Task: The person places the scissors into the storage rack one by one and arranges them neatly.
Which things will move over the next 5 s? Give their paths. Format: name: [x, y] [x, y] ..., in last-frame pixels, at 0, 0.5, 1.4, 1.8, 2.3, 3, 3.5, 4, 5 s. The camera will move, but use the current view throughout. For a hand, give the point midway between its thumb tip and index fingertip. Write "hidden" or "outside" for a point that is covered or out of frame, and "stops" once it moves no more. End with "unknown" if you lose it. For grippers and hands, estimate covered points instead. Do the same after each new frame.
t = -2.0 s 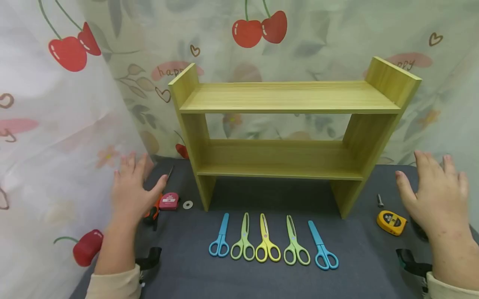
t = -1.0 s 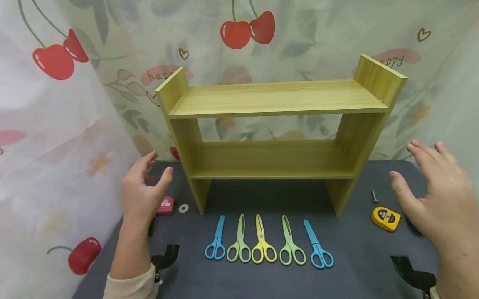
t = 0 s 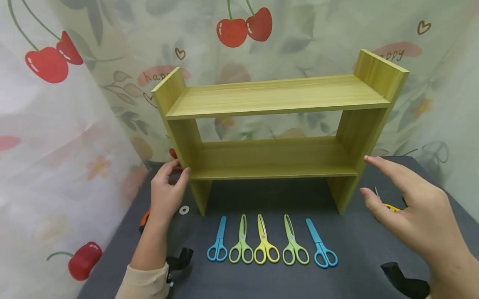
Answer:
blue scissors: [320, 247] [320, 247] [320, 247] [320, 247] [321, 247] [327, 240] [343, 230] [361, 223] [380, 195]
right hand: [361, 176] [329, 194] [323, 231] [326, 242] [327, 249] [337, 242] [354, 234] [371, 229] [387, 204]

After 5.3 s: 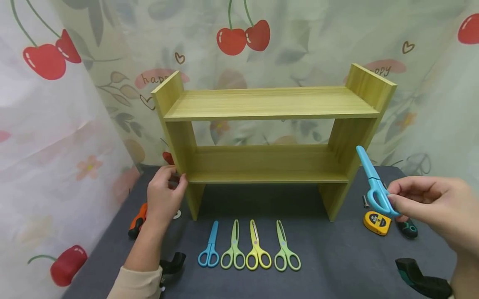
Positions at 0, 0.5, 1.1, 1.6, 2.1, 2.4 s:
blue scissors: [376, 186] [372, 162] [353, 114] [323, 67] [270, 49] [238, 48]
right hand: [382, 196] [379, 175] [358, 130] [330, 83] [280, 65] [250, 63]

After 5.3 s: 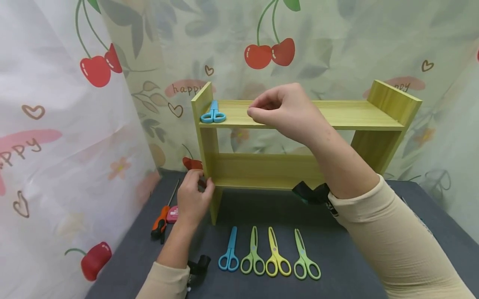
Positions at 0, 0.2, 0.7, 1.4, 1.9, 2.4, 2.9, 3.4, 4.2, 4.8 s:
right hand: [250, 115] [260, 118] [291, 135] [331, 170] [345, 191] [339, 209] [324, 216] [317, 224] [311, 235] [308, 244]

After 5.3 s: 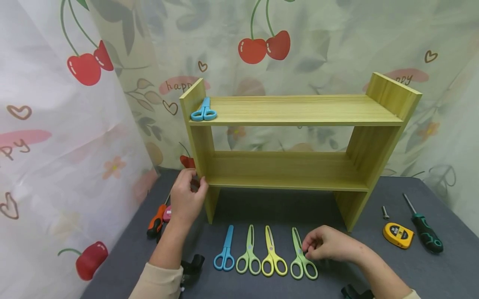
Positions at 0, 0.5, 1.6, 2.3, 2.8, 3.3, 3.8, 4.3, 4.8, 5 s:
light green scissors: [300, 257] [300, 257] [311, 246] [333, 237] [347, 231] [362, 223] [377, 214] [388, 204] [392, 186] [390, 176]
right hand: [303, 251] [306, 258] [321, 251] [345, 242] [359, 239] [373, 233] [383, 225] [396, 216] [401, 198] [398, 190]

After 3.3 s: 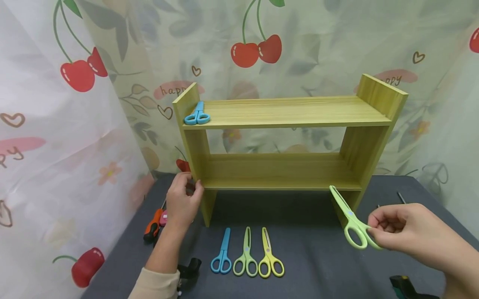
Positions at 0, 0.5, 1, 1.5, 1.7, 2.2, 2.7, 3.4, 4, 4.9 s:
light green scissors: [354, 222] [367, 212] [377, 202] [381, 184] [378, 174] [369, 143] [350, 117] [313, 88] [267, 87] [230, 104]
right hand: [366, 232] [375, 223] [388, 214] [391, 196] [389, 188] [380, 159] [361, 132] [325, 104] [276, 99] [243, 113]

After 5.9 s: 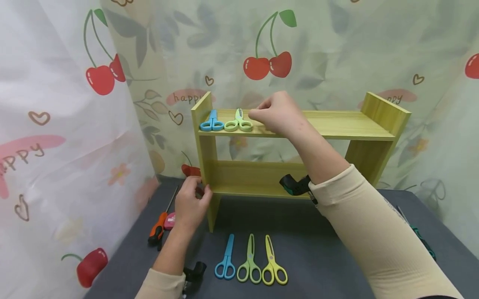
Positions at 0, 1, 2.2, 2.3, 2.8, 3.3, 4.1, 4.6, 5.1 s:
right hand: [258, 122] [295, 128] [338, 200] [336, 203] [318, 217] [305, 224] [286, 240] [280, 251] [278, 258]

